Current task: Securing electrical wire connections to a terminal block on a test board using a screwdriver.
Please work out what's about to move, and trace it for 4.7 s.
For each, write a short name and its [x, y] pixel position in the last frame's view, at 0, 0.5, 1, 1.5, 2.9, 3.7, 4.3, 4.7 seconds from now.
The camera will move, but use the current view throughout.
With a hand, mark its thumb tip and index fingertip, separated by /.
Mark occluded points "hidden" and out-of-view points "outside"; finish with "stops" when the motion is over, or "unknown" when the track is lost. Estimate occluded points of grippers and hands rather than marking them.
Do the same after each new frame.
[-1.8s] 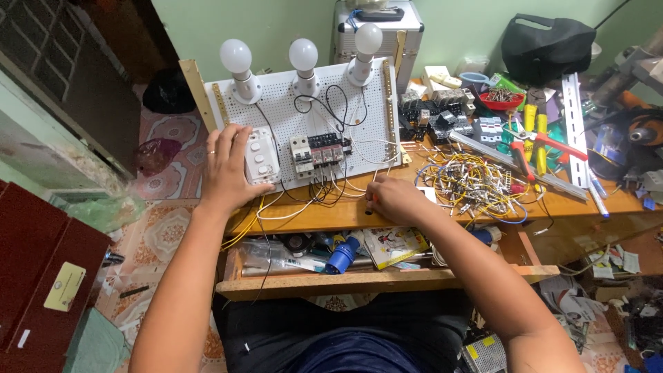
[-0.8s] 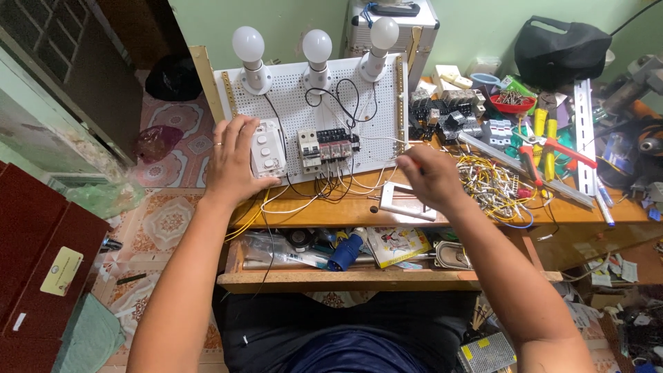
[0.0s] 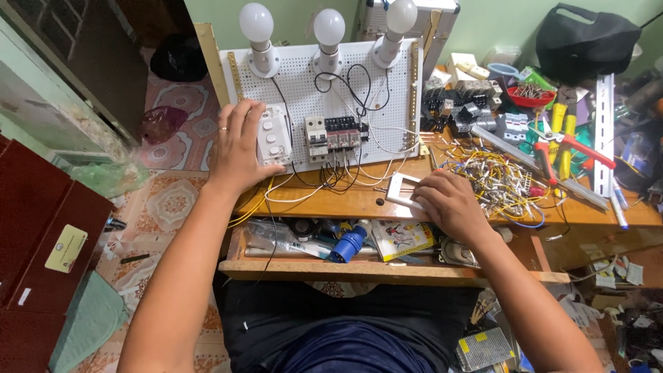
long metal screw: [380, 190] [376, 187] [374, 189] [373, 184] hidden hidden [301, 173] [296, 187]
right hand: [416, 197]/[418, 191] [380, 193]/[377, 186] [380, 194]/[377, 188] [381, 192]/[379, 188] [357, 199]/[356, 197] [291, 199]/[306, 200] [294, 187]/[307, 193] [294, 188]/[299, 185]

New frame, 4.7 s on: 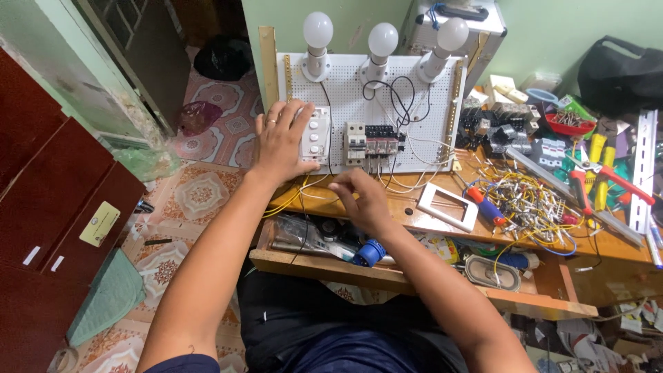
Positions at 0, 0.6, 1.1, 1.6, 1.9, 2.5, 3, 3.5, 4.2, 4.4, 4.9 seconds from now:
long metal screw: [331, 185] [313, 117] stops
right hand: [328, 186]/[333, 184] [318, 117]/[313, 113] [315, 121]/[313, 117] [310, 120]/[313, 119] [310, 118]/[313, 116] [307, 122]/[310, 116] [308, 117]/[313, 117] [313, 120]/[312, 119] [311, 117]/[315, 117] stops

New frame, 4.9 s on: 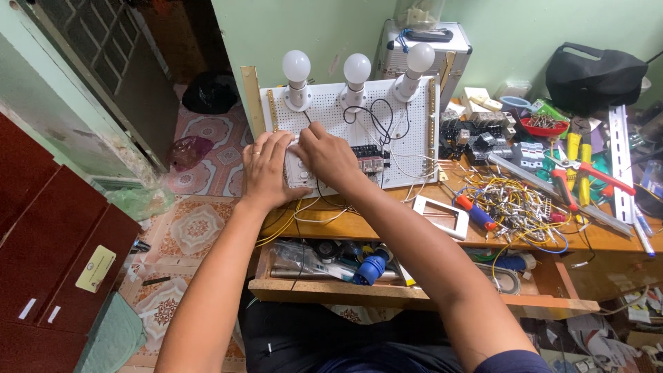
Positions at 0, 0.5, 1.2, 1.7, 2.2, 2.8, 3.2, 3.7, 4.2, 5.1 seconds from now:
long metal screw: hidden hidden hidden hidden hidden [430, 216] [432, 216] [417, 212] [404, 205] [343, 197]
right hand: [294, 145]/[303, 142] [294, 145]/[301, 140] [296, 145]/[305, 144] [295, 149]/[306, 146] [408, 186]/[410, 188] [428, 225]/[419, 207] [432, 227]/[425, 212] [422, 228]/[419, 210] [413, 215]/[409, 208] [343, 201]/[344, 196]

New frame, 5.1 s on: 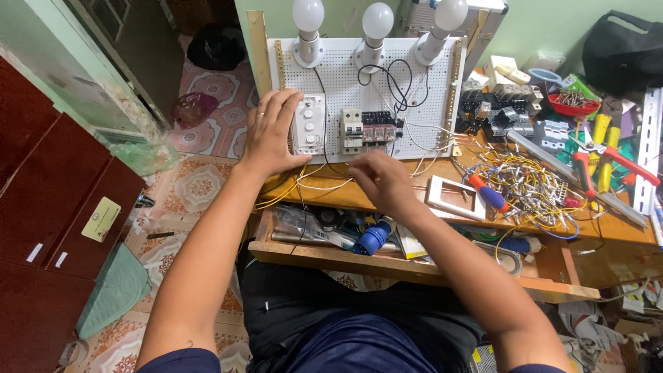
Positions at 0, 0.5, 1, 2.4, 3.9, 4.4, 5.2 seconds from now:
long metal screw: [349, 166] [311, 153] stops
right hand: [348, 170]/[350, 164] [312, 155]/[310, 149] [311, 153]/[309, 150] [311, 154]/[312, 150] [313, 152]/[310, 148] [307, 153]/[307, 149] [305, 152]/[310, 142]

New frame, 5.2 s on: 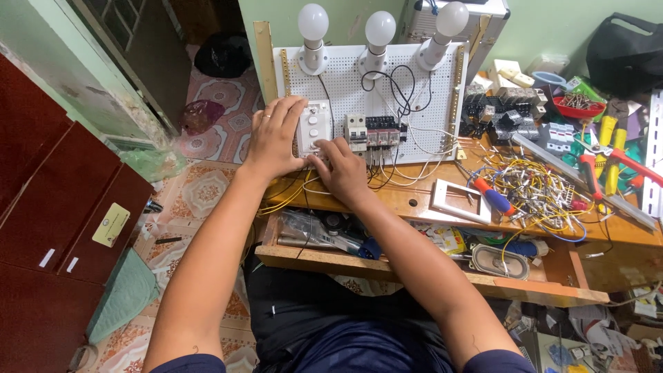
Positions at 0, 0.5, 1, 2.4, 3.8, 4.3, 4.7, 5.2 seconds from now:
orange and blue screwdriver: [489, 192] [489, 192] [489, 192] [489, 192] [519, 186] [486, 178] [353, 125] [348, 121]
right hand: [311, 156]/[315, 146] [314, 160]/[313, 153] [318, 157]/[315, 155] [313, 157]/[322, 157] [524, 186]/[538, 179] [496, 187]/[521, 173] [354, 138]/[360, 129] [349, 132]/[353, 123]

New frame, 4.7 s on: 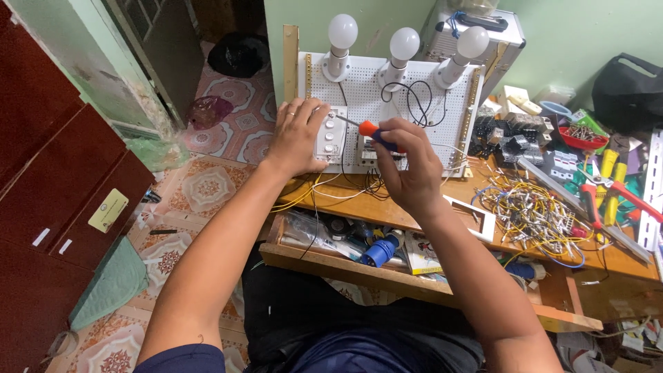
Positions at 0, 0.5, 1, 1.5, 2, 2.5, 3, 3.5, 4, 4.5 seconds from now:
right hand: [375, 145]/[383, 137] [369, 139]/[376, 130] [368, 140]/[374, 130] [364, 142]/[368, 132] [366, 142]/[372, 134] [366, 143]/[371, 134] [366, 141]/[371, 130] [367, 135]/[374, 125] [367, 137]/[374, 127] [366, 140]/[373, 131]

